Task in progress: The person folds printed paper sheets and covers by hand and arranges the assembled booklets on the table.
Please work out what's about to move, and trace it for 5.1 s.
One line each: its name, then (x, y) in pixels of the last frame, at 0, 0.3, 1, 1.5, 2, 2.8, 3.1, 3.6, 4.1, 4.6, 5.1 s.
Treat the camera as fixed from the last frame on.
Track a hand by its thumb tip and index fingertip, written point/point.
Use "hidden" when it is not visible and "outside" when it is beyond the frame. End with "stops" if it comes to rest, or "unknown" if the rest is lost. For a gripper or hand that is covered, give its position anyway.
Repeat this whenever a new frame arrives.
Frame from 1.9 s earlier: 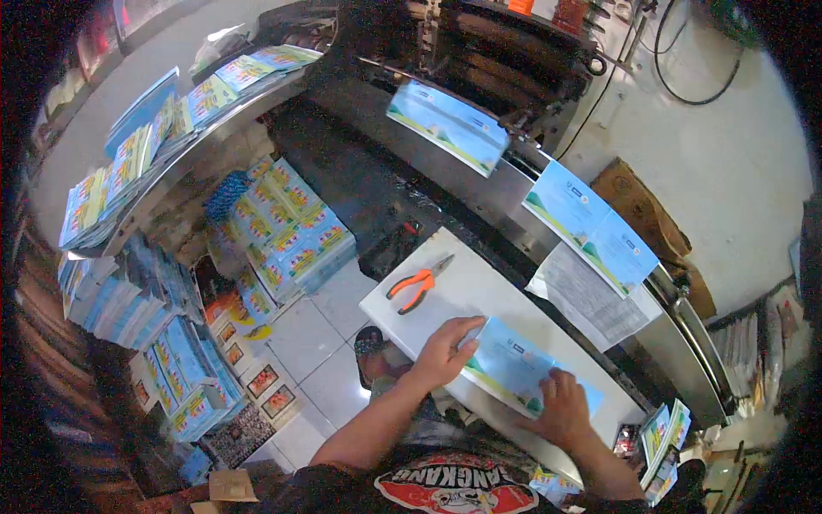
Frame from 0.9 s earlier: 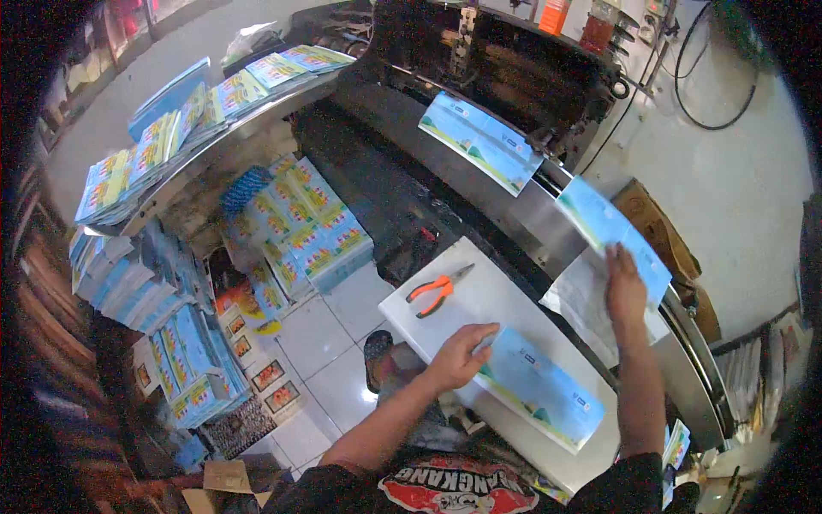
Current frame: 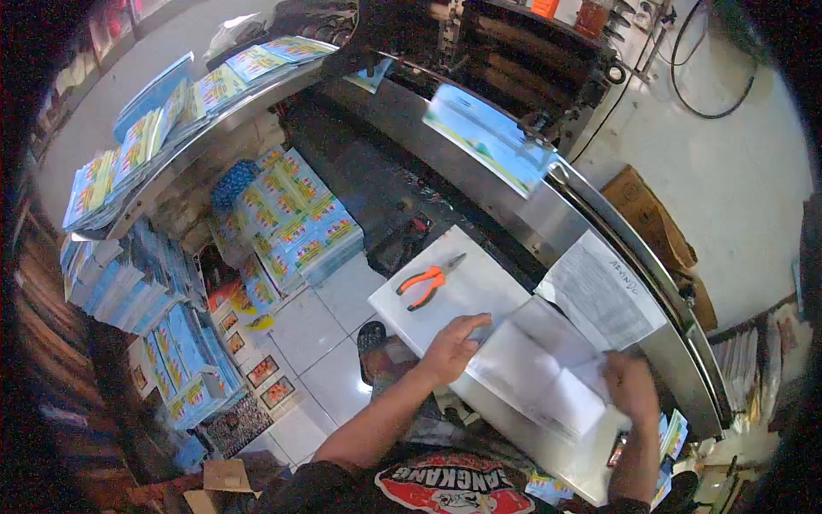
light blue booklet: (542, 370) (688, 183) (472, 129) (472, 129) (472, 129) (472, 129) (472, 129) hidden hidden hidden hidden
light blue booklet: hidden (536, 379) (533, 378) (592, 333) (604, 231) (470, 128) (470, 128) (470, 128) (470, 128) (470, 128) hidden
light blue booklet: hidden hidden hidden (531, 381) (531, 381) (540, 371) (690, 211) (471, 128) stops
light blue booklet: hidden hidden hidden hidden hidden hidden (536, 381) (536, 381) (534, 377) (530, 379) (613, 235)
right hand: (605, 373)/(604, 357) (711, 252)/(715, 218) (534, 418)/(549, 396) (655, 341)/(656, 323) (607, 269)/(603, 248) (599, 376)/(595, 364) (716, 258)/(722, 226) (599, 307)/(593, 293) (537, 437)/(555, 389) (575, 403)/(578, 391) (629, 275)/(620, 251)

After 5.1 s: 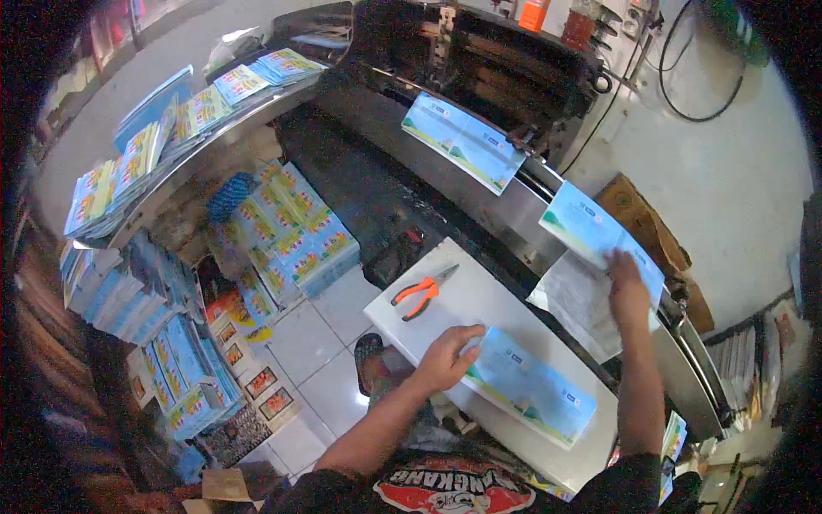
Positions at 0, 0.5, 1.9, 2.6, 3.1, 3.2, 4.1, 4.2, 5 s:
light blue booklet: (601, 242) (532, 188) (532, 188) hidden hidden hidden hidden hidden hidden
light blue booklet: (530, 387) (524, 385) (474, 141) (474, 141) (474, 141) (474, 141) hidden hidden hidden
light blue booklet: hidden hidden (523, 395) (598, 236) (605, 248) stops
light blue booklet: hidden hidden (536, 375) (536, 375) (528, 397) (526, 402) (583, 246) (471, 138) (471, 138)
light blue booklet: hidden hidden hidden hidden (533, 385) (533, 385) (533, 385) (533, 385) (579, 330)
right hand: (619, 281)/(610, 257) (522, 437)/(536, 393) (524, 448)/(533, 412) (602, 271)/(599, 247) (511, 452)/(528, 415) (515, 456)/(527, 425) (603, 283)/(597, 255) (588, 319)/(581, 300) (647, 337)/(647, 320)

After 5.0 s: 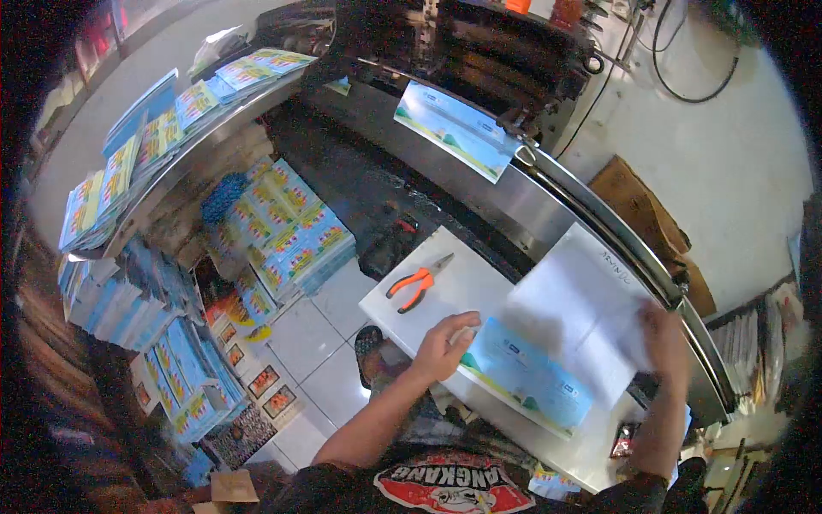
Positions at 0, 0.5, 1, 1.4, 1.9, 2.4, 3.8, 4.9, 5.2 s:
light blue booklet: (578, 321) (587, 221) (439, 124) (439, 124) (439, 124) (439, 124) hidden hidden hidden
light blue booklet: (527, 378) (527, 378) (512, 389) (548, 357) (590, 209) (583, 221) (583, 221) hidden hidden
light blue booklet: hidden hidden (533, 371) (533, 371) (533, 371) (507, 391) (455, 127) stops
light blue booklet: hidden hidden hidden hidden hidden (538, 360) (515, 391) (583, 216) (583, 216)
right hand: (649, 325)/(649, 307) (593, 263)/(585, 238) (514, 440)/(529, 404) (614, 356)/(612, 347) (600, 241)/(596, 213) (514, 438)/(534, 396) (512, 446)/(528, 406) (575, 277)/(575, 256) (508, 434)/(536, 391)

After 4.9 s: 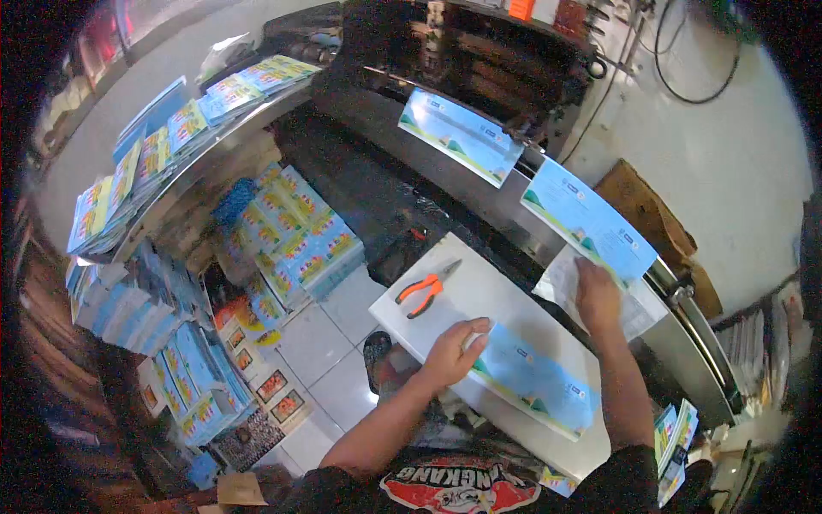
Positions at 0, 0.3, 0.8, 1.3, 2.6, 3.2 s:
light blue booklet: (536, 382) (531, 384) (551, 373) (610, 202) (462, 138) (462, 138)
light blue booklet: hidden hidden hidden (537, 391) (706, 189) (623, 253)
light blue booklet: hidden hidden hidden hidden (542, 384) (554, 402)
left hand: (483, 340)/(486, 328) (478, 336)/(481, 323) (474, 333)/(480, 324) (486, 378)/(502, 364) (470, 329)/(468, 315) (451, 320)/(450, 311)
right hand: (581, 284)/(581, 262) (513, 440)/(541, 398) (616, 383)/(615, 369) (633, 241)/(629, 211) (710, 254)/(718, 226) (525, 442)/(550, 403)

